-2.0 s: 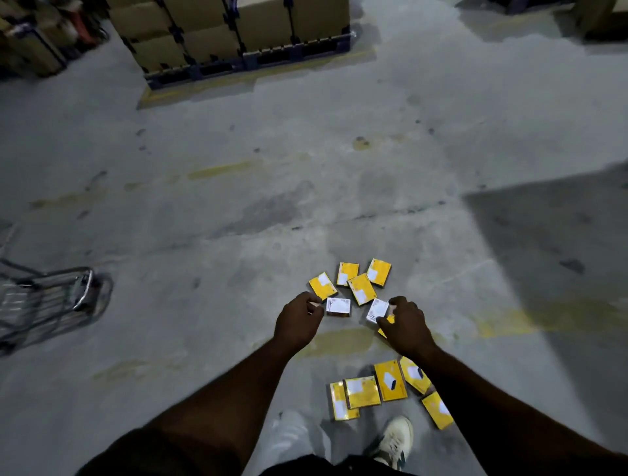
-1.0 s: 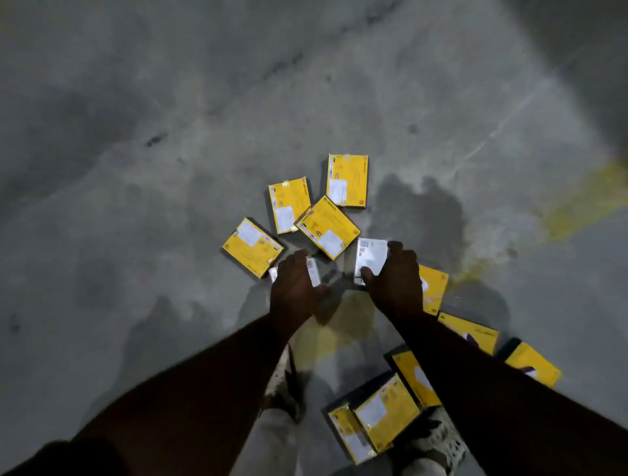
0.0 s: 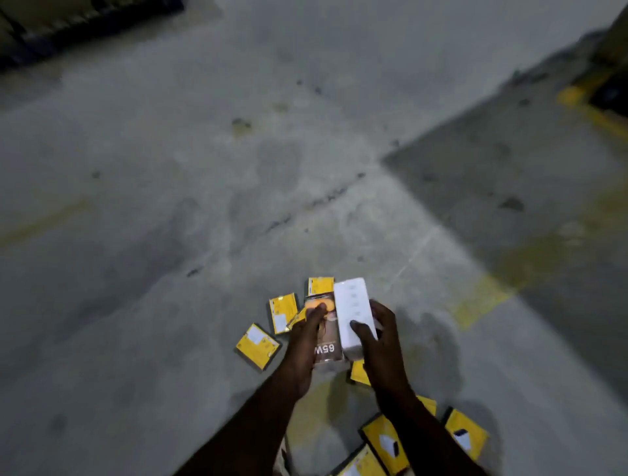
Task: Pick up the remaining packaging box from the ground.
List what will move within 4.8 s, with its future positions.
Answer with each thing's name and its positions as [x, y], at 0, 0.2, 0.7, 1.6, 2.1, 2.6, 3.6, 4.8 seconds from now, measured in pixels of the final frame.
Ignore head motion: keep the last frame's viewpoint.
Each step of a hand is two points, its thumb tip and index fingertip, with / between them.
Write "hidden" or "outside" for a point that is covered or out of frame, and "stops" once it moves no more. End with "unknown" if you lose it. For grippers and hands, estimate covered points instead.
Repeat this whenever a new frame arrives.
white and brown 65W charger box: [324, 329] [337, 316] hidden hidden hidden hidden hidden hidden
white and brown 65W charger box: [354, 316] [390, 292] hidden hidden hidden hidden hidden hidden
left hand: [326, 308]/[337, 314] [347, 281]/[347, 295] unknown
right hand: [355, 321]/[372, 300] [392, 305]/[405, 274] unknown

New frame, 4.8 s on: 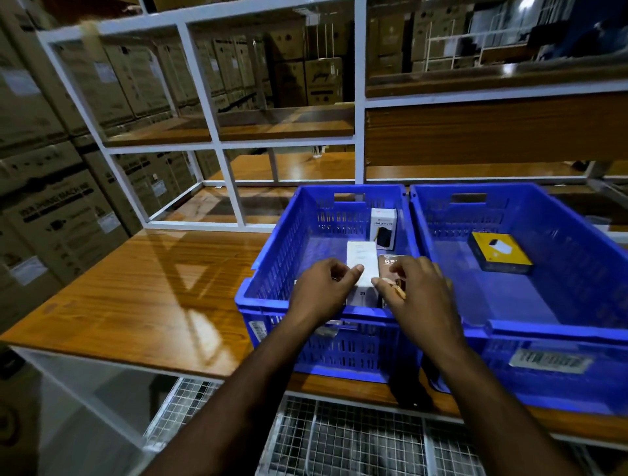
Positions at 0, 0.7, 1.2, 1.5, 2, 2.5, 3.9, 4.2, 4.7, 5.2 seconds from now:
white and brown 65W charger box: [362, 267] [358, 281] [330, 310] [330, 310] hidden hidden hidden hidden hidden hidden
white and brown 65W charger box: [394, 275] [394, 291] [394, 291] [394, 291] hidden hidden hidden hidden hidden hidden
left hand: [361, 265]/[350, 277] [348, 272]/[346, 273] [280, 283]/[271, 272] [168, 336]/[145, 315] outside unknown
right hand: [376, 276]/[391, 271] [352, 252]/[370, 256] [287, 254]/[304, 248] [181, 332]/[203, 301] outside unknown

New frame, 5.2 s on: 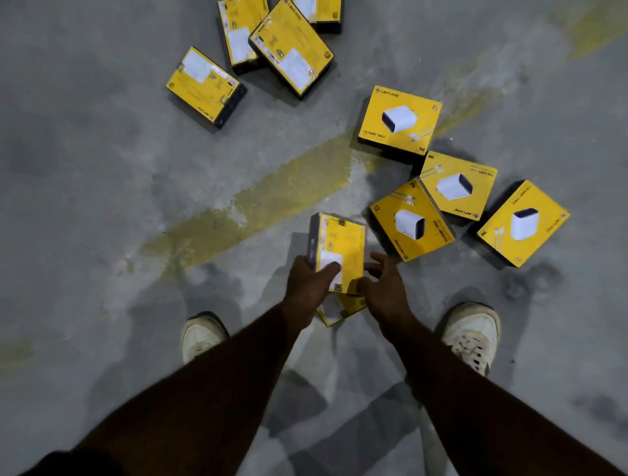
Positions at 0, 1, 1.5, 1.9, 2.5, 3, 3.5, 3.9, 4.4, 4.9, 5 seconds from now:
yellow and grey Lapcare box: [338, 254] [292, 273] [271, 287] [292, 258] [343, 221] [345, 224] [391, 201] [543, 102] hidden hidden hidden
yellow and grey Lapcare box: [339, 308] [317, 305] [306, 294] [329, 263] [384, 224] [386, 228] [438, 201] outside hidden hidden hidden
yellow and grey Lapcare box: [411, 220] [411, 220] [411, 220] [411, 220] [411, 220] [417, 216] [446, 220] outside hidden hidden hidden
left hand: [336, 264]/[317, 267] [290, 288]/[283, 281] [283, 311]/[270, 292] [302, 284]/[299, 261] [395, 225]/[358, 234] [393, 232]/[359, 232] [463, 227]/[436, 212] outside/[554, 136] unknown
right hand: [355, 279]/[368, 262] [334, 294]/[344, 289] [299, 312]/[321, 306] [326, 285]/[340, 272] [424, 246]/[437, 227] [423, 238]/[433, 228] [439, 266]/[454, 229] outside unknown

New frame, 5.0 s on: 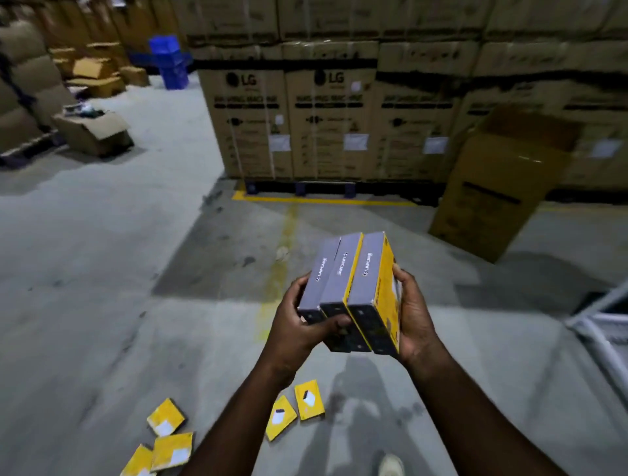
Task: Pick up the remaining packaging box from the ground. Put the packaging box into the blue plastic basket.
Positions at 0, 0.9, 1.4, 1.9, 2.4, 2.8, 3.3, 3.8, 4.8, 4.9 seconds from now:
yellow and grey Lapcare box: [319, 280] outside hidden hidden hidden hidden hidden hidden hidden hidden
yellow and grey Lapcare box: [342, 283] outside hidden hidden hidden hidden hidden hidden hidden hidden
yellow and grey Lapcare box: [374, 290] outside hidden hidden hidden hidden hidden hidden hidden hidden
left hand: [356, 328]/[332, 281] outside unknown
right hand: [396, 267]/[357, 276] outside unknown

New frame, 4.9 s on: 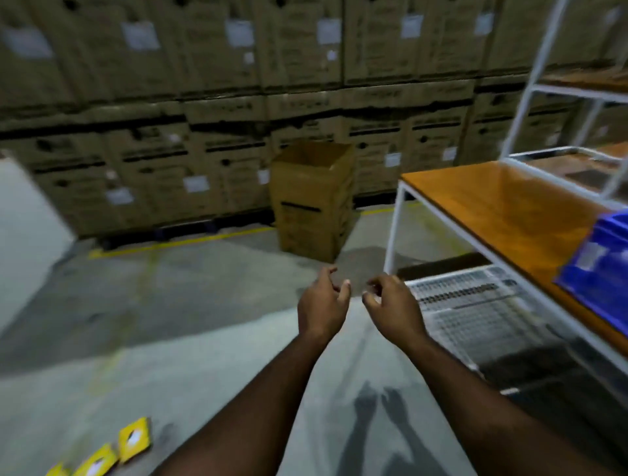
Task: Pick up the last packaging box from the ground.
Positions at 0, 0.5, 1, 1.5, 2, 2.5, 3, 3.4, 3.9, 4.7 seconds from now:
left hand: [346, 280]/[336, 269] [93, 381]/[85, 380] outside outside outside outside outside outside outside outside
right hand: [364, 291]/[368, 283] [125, 375]/[128, 365] outside outside outside outside outside outside outside outside

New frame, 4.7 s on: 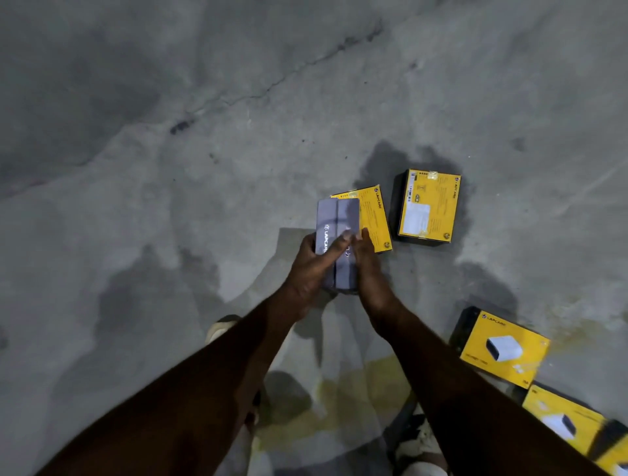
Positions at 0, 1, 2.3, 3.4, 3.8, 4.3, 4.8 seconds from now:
yellow and grey Lapcare box: [327, 243] [296, 238] hidden hidden hidden hidden hidden
yellow and grey Lapcare box: [347, 243] [317, 237] hidden hidden hidden hidden hidden
yellow and grey Lapcare box: [367, 218] [342, 231] hidden hidden hidden hidden hidden
left hand: [352, 237]/[350, 235] [329, 235]/[309, 237] unknown
right hand: [352, 230]/[348, 226] [339, 221]/[342, 223] unknown

